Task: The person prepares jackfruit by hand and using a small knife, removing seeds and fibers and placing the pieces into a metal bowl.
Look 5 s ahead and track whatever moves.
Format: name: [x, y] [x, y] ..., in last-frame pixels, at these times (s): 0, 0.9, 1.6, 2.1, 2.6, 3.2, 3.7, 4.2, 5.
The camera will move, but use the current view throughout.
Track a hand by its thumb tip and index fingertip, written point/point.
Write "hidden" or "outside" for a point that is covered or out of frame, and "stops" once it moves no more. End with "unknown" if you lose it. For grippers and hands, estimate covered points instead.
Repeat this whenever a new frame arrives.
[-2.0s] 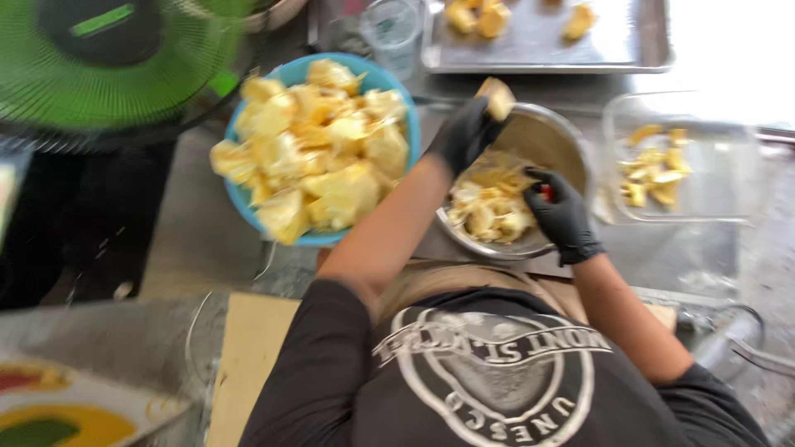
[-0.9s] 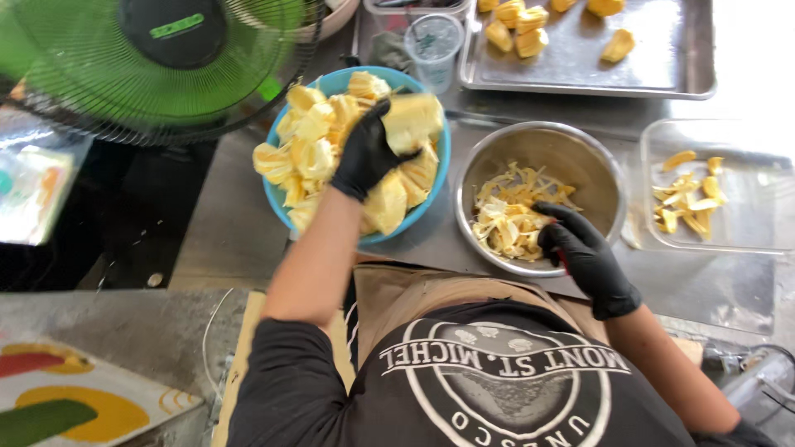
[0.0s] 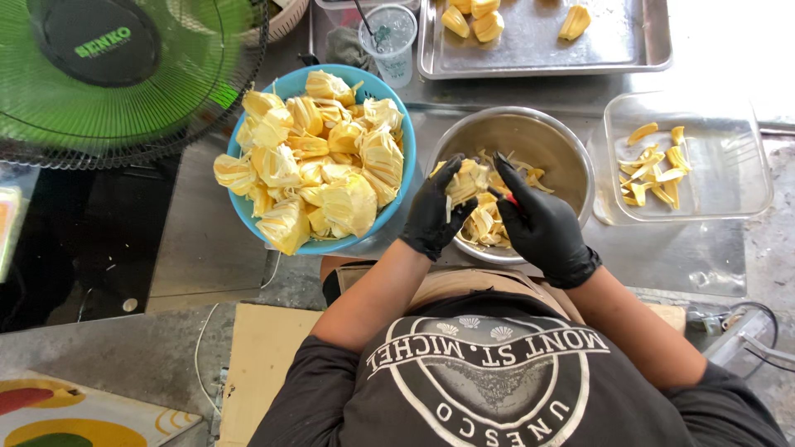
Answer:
small red-handled knife: [503, 195] [534, 171] [494, 209] [476, 199] [497, 194] [534, 184] [518, 190] [575, 161] [526, 187]
yellow jackfruit pod with fibers: [465, 181] [471, 192] [466, 185] [469, 184] [466, 186] [466, 206] [474, 196] [460, 174] [473, 191]
left hand: [456, 164]/[464, 157] [460, 198]/[479, 174] [487, 206]/[477, 163] [493, 204]/[475, 167] [487, 205]/[471, 167] [484, 230]/[479, 169] [492, 216]/[482, 159] [460, 189]/[465, 150] [483, 218]/[480, 157]
right hand: [500, 205]/[500, 160] [546, 168]/[529, 147] [502, 222]/[502, 176] [485, 215]/[478, 171] [497, 202]/[490, 161] [541, 167]/[531, 179] [494, 205]/[491, 188] [551, 165]/[551, 166] [503, 200]/[501, 189]

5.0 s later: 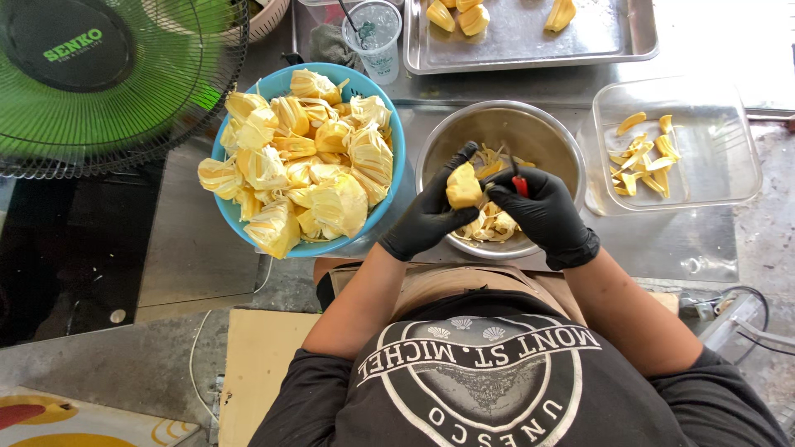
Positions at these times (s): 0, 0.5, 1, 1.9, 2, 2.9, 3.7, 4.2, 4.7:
small red-handled knife: [518, 180] [538, 171] [548, 154] [535, 165] [525, 173] [529, 176] [526, 104] [523, 179] [530, 170]
yellow jackfruit pod with fibers: [463, 186] [465, 167] [470, 180] [432, 155] [439, 158] [439, 170] [487, 80] [524, 2] [524, 2]
left hand: [474, 213]/[470, 151] [460, 193]/[459, 144] [470, 204]/[467, 156] [424, 174]/[431, 146] [435, 174]/[434, 142] [455, 184]/[440, 136] [440, 204]/[436, 179] [325, 112]/[329, 105] [383, 130]/[399, 117]
right hand: [495, 194]/[493, 183] [513, 170]/[509, 158] [523, 160]/[518, 159] [503, 178]/[515, 176] [492, 185]/[495, 158] [507, 191]/[522, 184] [520, 66]/[519, 81] [508, 143]/[489, 144] [505, 187]/[487, 169]

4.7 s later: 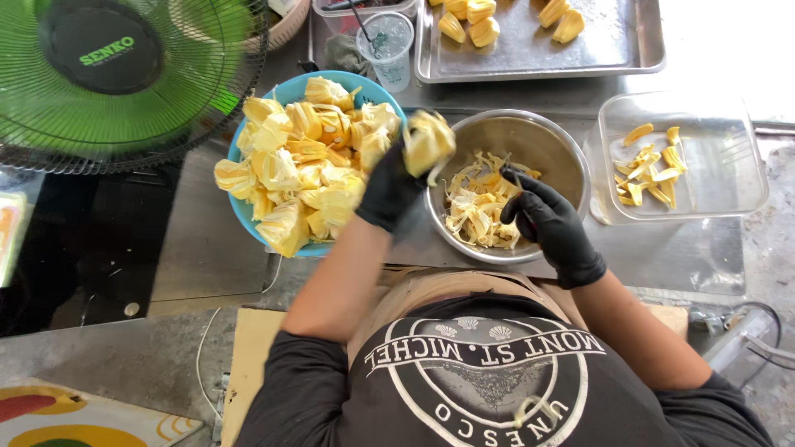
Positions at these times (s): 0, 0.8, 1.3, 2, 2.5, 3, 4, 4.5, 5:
small red-handled knife: [548, 182] [558, 170] [529, 191] [490, 189] [484, 174] [499, 180] [530, 193] [512, 200] [578, 181]
yellow jackfruit pod with fibers: [427, 142] [497, 182] [468, 181] [470, 183] [475, 187] [471, 199] [469, 189] [472, 197] [461, 183]
left hand: [406, 137]/[421, 125] [489, 175]/[494, 171] [455, 165]/[464, 159] [456, 171]/[467, 170] [461, 173]/[470, 175] [471, 201]/[474, 171] [480, 214]/[481, 151] [486, 227]/[487, 155] [455, 203]/[470, 160]
right hand: [523, 197]/[506, 179] [533, 171]/[528, 167] [514, 198]/[520, 183] [497, 201]/[493, 166] [498, 191]/[492, 156] [517, 187]/[515, 160] [503, 199]/[500, 176] [489, 209]/[489, 189] [539, 189]/[546, 180]

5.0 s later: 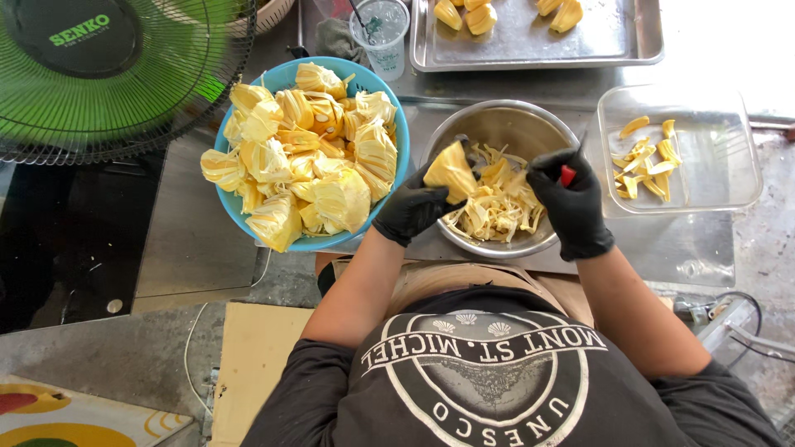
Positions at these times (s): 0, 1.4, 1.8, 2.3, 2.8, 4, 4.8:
small red-handled knife: [570, 169] [544, 175] [575, 184] [698, 154] [620, 96] [534, 208] [480, 182]
yellow jackfruit pod with fibers: [451, 171] [445, 165] [514, 164] [647, 118] hidden hidden hidden
left hand: [446, 193]/[460, 147] [435, 161]/[470, 145] [500, 178]/[503, 142] [468, 161]/[487, 149] [459, 180]/[471, 170] [346, 280]/[348, 251] [296, 324]/[294, 297]
right hand: [531, 177]/[538, 168] [514, 174]/[512, 160] [546, 182]/[540, 174] [693, 133]/[682, 132] [587, 105]/[580, 114] [519, 221]/[512, 189] [470, 199]/[461, 164]

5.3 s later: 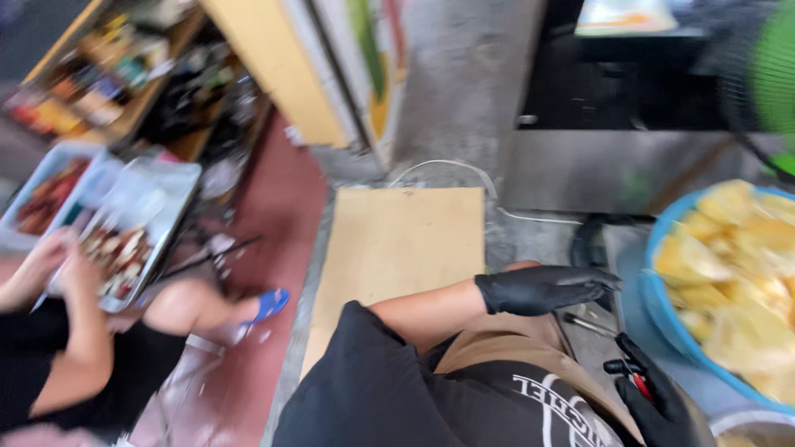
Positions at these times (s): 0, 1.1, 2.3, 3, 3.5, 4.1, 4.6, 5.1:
small red-handled knife: [637, 379] hidden hidden outside outside outside outside outside
left hand: [590, 300]/[615, 285] [666, 229]/[689, 199] outside outside outside outside outside outside
right hand: [622, 388]/[624, 345] [722, 394]/[708, 369] outside/[775, 427] outside outside outside outside outside

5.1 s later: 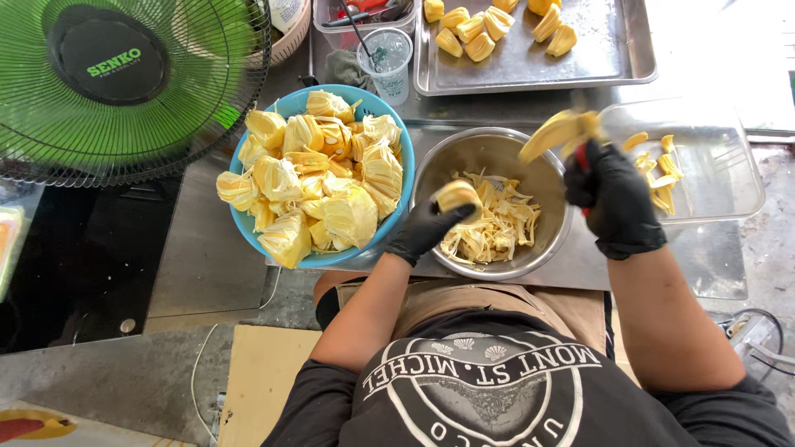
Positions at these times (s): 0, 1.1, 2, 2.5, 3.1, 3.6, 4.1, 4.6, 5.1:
small red-handled knife: [583, 158] hidden [538, 193] [648, 154] [532, 195] [500, 220] [490, 211] [487, 198] [480, 190]
large fibrous jackfruit chunk: [456, 199] [460, 202] [459, 205] [449, 209] [466, 192] [477, 192] [475, 193] [477, 199] [479, 210]
thin jackfruit strip: hidden [466, 198] [471, 200] [589, 146] [657, 170] stops
left hand: [465, 201]/[462, 188] [473, 217]/[475, 202] [462, 209]/[465, 162] [460, 211]/[451, 158] [461, 213]/[467, 180] [495, 219]/[484, 162] [483, 216]/[476, 165] [486, 221]/[482, 171] [487, 226]/[479, 181]
right hand: [597, 138]/[588, 154] [505, 184]/[501, 179] [512, 198]/[518, 183] [623, 148]/[621, 137] [551, 221]/[541, 199] [511, 233]/[502, 192] [498, 223]/[493, 180] [498, 216]/[491, 176] [505, 211]/[494, 173]

